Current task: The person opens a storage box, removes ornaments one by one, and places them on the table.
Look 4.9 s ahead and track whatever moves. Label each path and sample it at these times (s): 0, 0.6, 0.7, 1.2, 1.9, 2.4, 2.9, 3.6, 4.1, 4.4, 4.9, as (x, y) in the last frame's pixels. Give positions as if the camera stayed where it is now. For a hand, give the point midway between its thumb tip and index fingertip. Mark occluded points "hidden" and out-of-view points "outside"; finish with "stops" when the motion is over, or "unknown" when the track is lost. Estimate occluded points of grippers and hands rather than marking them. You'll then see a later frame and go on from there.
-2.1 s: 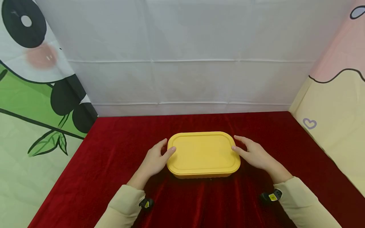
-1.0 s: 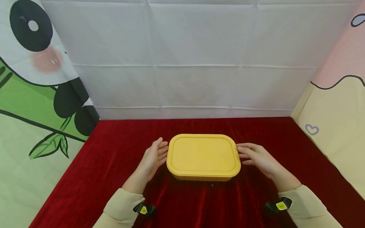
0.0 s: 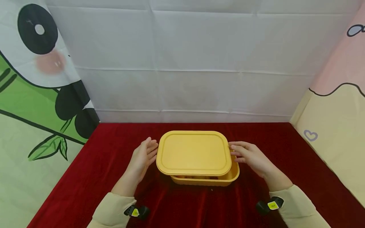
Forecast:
yellow plastic box lid: (193, 153) (182, 151) (179, 151) (169, 153) (153, 156) (139, 162) (131, 163) (123, 167) (123, 170) stops
left hand: (149, 138) (137, 138) (134, 138) (124, 141) (113, 143) (101, 147) (92, 149) (84, 152) (86, 156) (86, 157) (99, 153)
right hand: (224, 145) (212, 142) (211, 142) (199, 142) (184, 146) (168, 154) (157, 156) (140, 165) (137, 173) stops

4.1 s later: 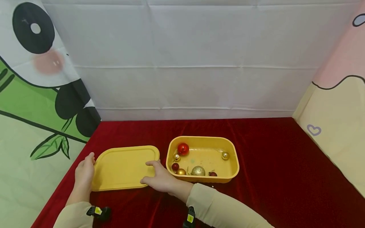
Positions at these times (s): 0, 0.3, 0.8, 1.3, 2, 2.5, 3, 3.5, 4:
left hand: (88, 155) (87, 156) (100, 152) (121, 146) (149, 148) (164, 147) stops
right hand: (138, 171) (139, 173) (139, 170) (152, 164) (175, 164) (191, 159) (208, 156) (217, 156) (219, 154)

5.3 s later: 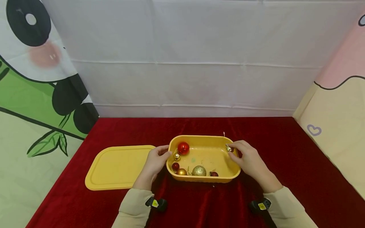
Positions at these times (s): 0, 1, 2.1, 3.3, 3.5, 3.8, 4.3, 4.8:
small shiny gold ornament: (230, 149) (253, 141) (264, 149) hidden hidden (259, 152) stops
right hand: (223, 149) (248, 143) (257, 149) (234, 146) (226, 148) (214, 152) (205, 155) (197, 161)

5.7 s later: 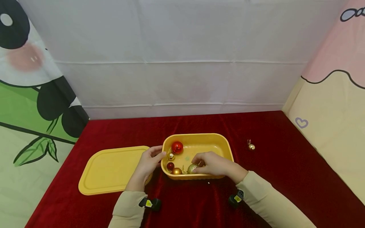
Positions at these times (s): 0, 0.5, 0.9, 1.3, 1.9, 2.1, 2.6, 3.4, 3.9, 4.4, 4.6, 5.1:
large glittery gold ornament: (193, 169) (196, 167) (200, 163) (206, 160) (214, 156) (216, 155) (226, 152) (243, 149) (254, 146) (260, 146) (262, 147) (263, 153)
right hand: (187, 168) (191, 164) (195, 161) (200, 157) (209, 153) (212, 152) (222, 149) (239, 148) (251, 144) (258, 145) (258, 145) (257, 150)

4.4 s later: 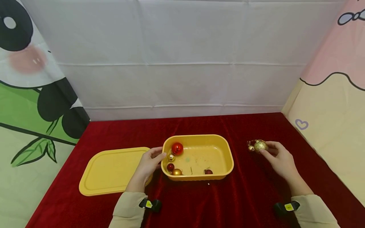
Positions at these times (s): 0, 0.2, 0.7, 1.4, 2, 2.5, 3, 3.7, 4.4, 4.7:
large glittery gold ornament: (261, 147) (262, 148) (263, 154) stops
right hand: (258, 146) (258, 147) (257, 152) (249, 149) (233, 147) (220, 148) (211, 147) (195, 148) (183, 154) (180, 159)

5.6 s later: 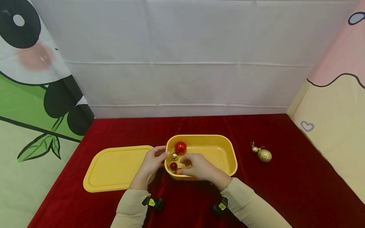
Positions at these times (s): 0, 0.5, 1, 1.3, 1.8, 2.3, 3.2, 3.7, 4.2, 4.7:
matte orange-gold ornament: (179, 171) (178, 171) (179, 171) (180, 168) (184, 163) (198, 158) (223, 152) (238, 147) (256, 139) (266, 138)
right hand: (174, 167) (174, 171) (174, 170) (174, 167) (178, 162) (192, 158) (218, 151) (233, 146) (250, 138) (260, 134)

